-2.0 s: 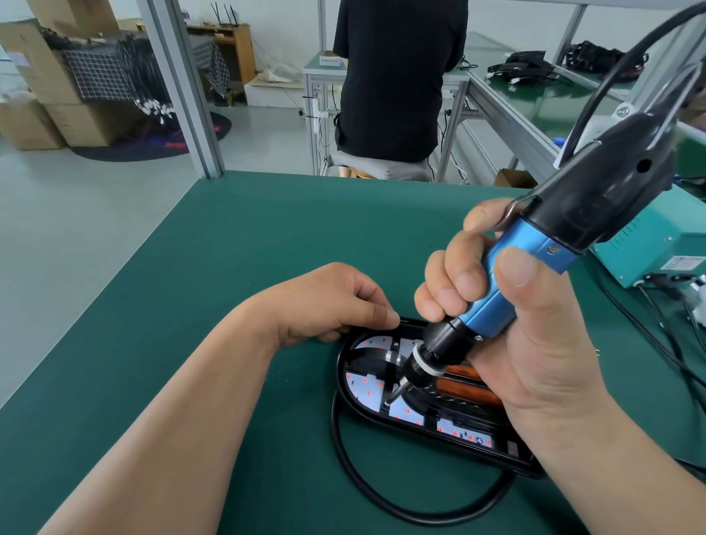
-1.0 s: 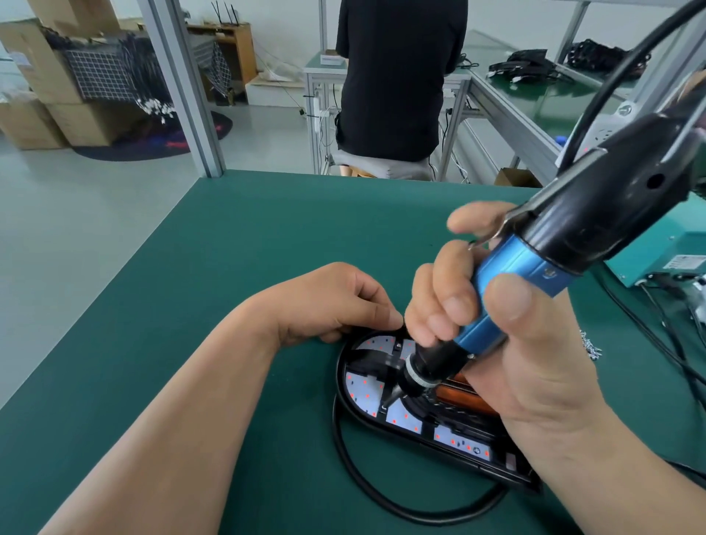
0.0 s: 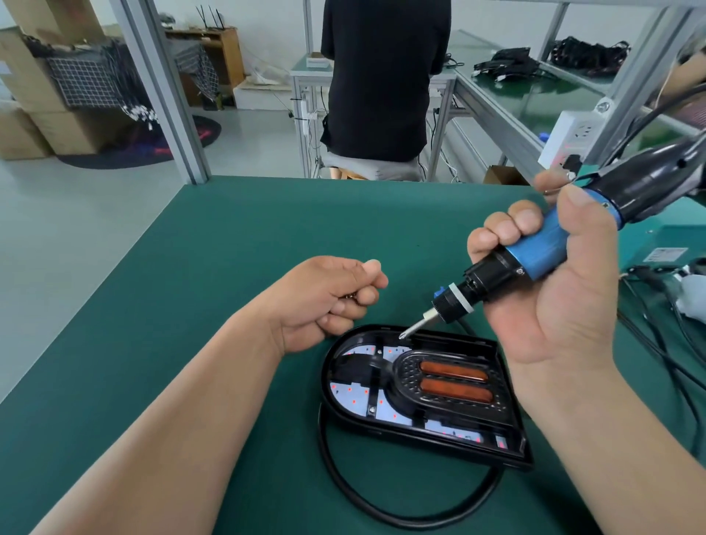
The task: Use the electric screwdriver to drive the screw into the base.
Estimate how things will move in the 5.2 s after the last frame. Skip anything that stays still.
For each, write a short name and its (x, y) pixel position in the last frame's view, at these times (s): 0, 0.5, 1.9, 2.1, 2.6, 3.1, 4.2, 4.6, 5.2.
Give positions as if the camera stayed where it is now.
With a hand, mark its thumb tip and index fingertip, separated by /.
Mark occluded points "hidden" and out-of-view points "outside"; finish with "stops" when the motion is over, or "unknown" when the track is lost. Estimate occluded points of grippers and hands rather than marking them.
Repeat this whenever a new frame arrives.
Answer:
blue and black electric screwdriver: (548, 243) (554, 241) (558, 232) (557, 232) (557, 238) (606, 231) (622, 241) stops
small silver screw: hidden hidden (404, 296) (405, 291) (403, 291) (446, 311) (473, 353) stops
left hand: (378, 266)/(380, 287) (377, 287)/(399, 288) (399, 301)/(404, 312) (399, 294)/(402, 306) (403, 287)/(412, 301) (403, 318)/(397, 320) (401, 334)/(387, 336) (402, 333)/(388, 335) (417, 343)/(386, 349)
right hand: (546, 197)/(533, 190) (555, 195)/(542, 197) (589, 184)/(557, 188) (589, 184)/(557, 194) (586, 193)/(553, 205) (635, 179)/(601, 196) (607, 202)/(594, 198) (599, 205)/(587, 198) (593, 203)/(581, 194)

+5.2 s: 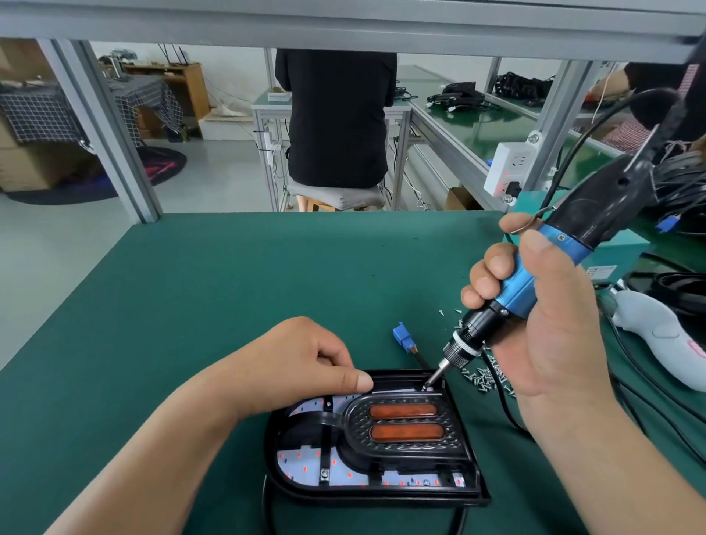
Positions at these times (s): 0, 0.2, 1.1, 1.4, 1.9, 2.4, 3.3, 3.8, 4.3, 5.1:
blue and black electric screwdriver: (538, 270) (535, 270) (525, 259) (555, 269) (531, 278) (527, 276) (497, 258) (491, 259) (484, 258) (485, 268)
left hand: (368, 381)/(338, 389) (376, 379)/(337, 383) (376, 378)/(338, 381) (374, 368)/(346, 380) (335, 309)/(341, 324) (329, 311)/(344, 310) (340, 315)/(346, 317) (348, 334)/(359, 327) (352, 340)/(362, 331) (342, 319)/(357, 326)
right hand: (514, 237)/(503, 229) (510, 235)/(505, 234) (484, 247)/(483, 238) (541, 230)/(520, 213) (529, 237)/(517, 235) (525, 234)/(514, 235) (499, 216)/(494, 225) (496, 216)/(488, 226) (489, 217)/(481, 221) (495, 235)/(482, 242)

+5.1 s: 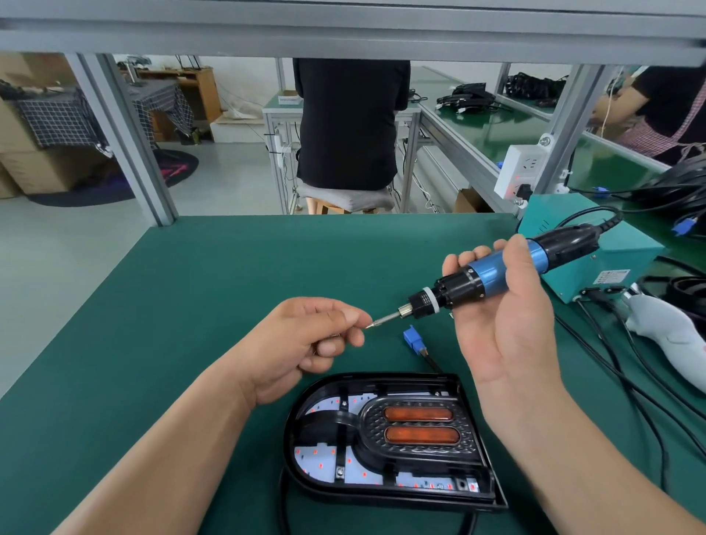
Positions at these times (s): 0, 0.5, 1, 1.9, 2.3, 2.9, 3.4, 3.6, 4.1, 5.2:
blue and black electric screwdriver: (496, 272) (551, 268) (551, 276) (550, 279) (541, 284) (535, 286) (530, 282) (549, 272) (703, 246) (588, 272)
black lamp device with orange strips and cable: (392, 438) (389, 438) (365, 378) (367, 379) (368, 381) (370, 383) (370, 383) (368, 381) stops
small silver screw: (367, 327) (426, 367) (427, 400) (435, 399) (434, 407) (433, 411) (433, 413) (431, 411) hidden hidden
left hand: (354, 321)/(368, 328) (375, 382)/(372, 377) (335, 336)/(327, 339) (339, 342)/(330, 344) (342, 340)/(330, 342) (345, 338)/(332, 343) (346, 338)/(332, 342) (345, 339)/(332, 342) (346, 338)/(334, 340) (344, 337)/(338, 334)
right hand: (507, 239)/(493, 246) (553, 230)/(535, 232) (543, 241)/(524, 232) (537, 246)/(521, 229) (518, 255)/(506, 234) (509, 266)/(504, 255) (494, 264)/(485, 246) (564, 220)/(515, 222) outside/(682, 211) (563, 278)/(566, 270)

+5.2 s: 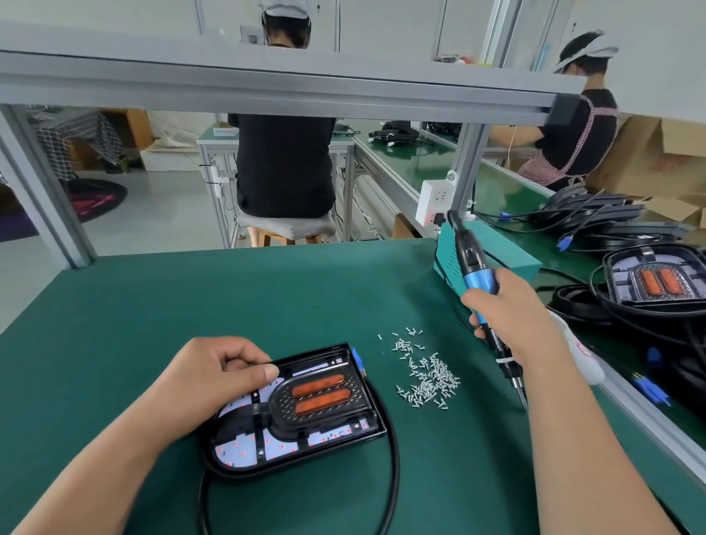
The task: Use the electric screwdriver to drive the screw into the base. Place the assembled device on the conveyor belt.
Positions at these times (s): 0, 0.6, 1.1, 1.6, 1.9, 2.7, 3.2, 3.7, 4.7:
blue and black electric screwdriver: (482, 289) (453, 312) (457, 309) (459, 316) stops
black lamp device with orange strips and cable: (296, 408) (297, 407) (299, 406) (303, 404) (303, 402) (318, 436) (304, 348) (287, 318) (346, 289)
left hand: (275, 369)/(270, 367) (273, 369)/(271, 365) (262, 356)/(267, 369) (261, 359)/(267, 371) (266, 372)/(267, 375) (293, 379)/(291, 355) (267, 330)/(260, 349) (245, 310)/(237, 347) (248, 317)/(279, 331)
right hand: (465, 295)/(469, 288) (441, 323)/(458, 301) (429, 303)/(436, 290) (362, 378)/(382, 380) (364, 370)/(385, 374) (324, 377)/(295, 373) (388, 274)/(338, 307) (306, 335)/(310, 323) (386, 283)/(366, 265)

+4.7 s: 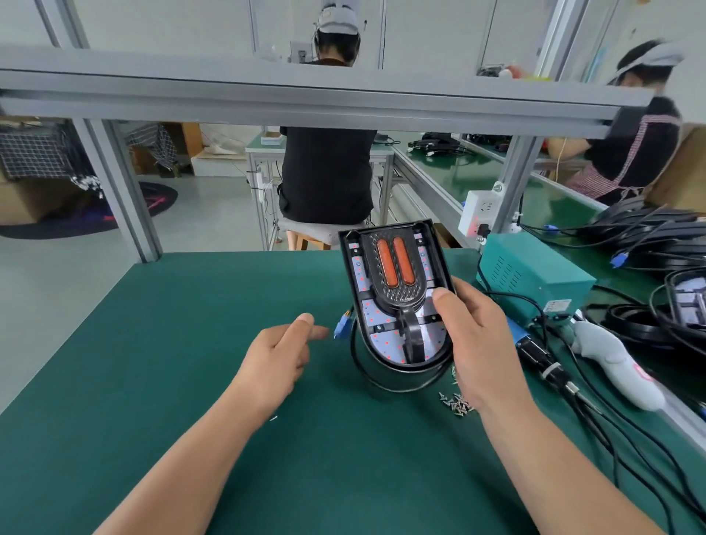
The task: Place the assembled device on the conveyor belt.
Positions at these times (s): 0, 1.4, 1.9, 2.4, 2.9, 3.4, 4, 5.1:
black lamp device with orange strips and cable: (397, 293) outside outside outside outside (701, 278) stops
left hand: (304, 315)/(330, 330) (316, 322)/(330, 344) (314, 323)/(328, 343) (313, 323)/(327, 345) (314, 321)/(327, 345) (314, 323)/(328, 344) (319, 323)/(327, 346) (305, 316)/(316, 342)
right hand: (438, 290)/(417, 272) outside outside outside outside outside outside (355, 355)/(351, 356)

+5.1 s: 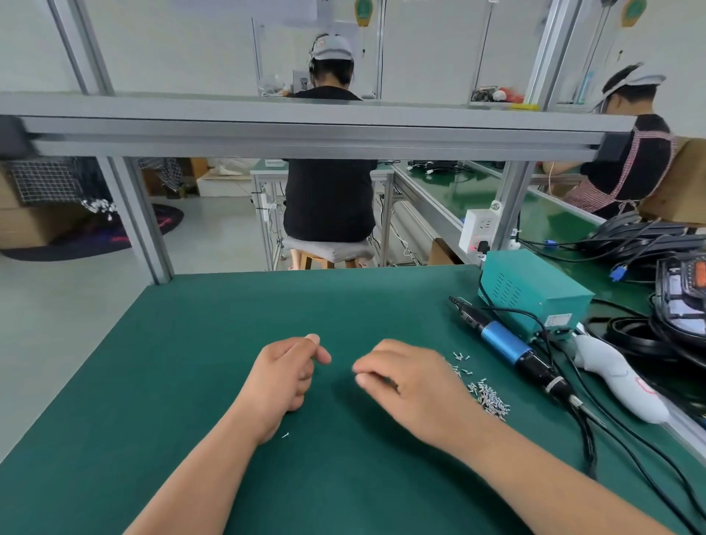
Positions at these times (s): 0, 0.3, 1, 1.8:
left hand: (312, 336)/(323, 361) (307, 336)/(320, 358) (303, 334)/(317, 357) (325, 339)/(324, 376)
right hand: (362, 372)/(358, 373) (296, 417)/(291, 413) (286, 426)/(291, 423) (329, 364)/(328, 372)

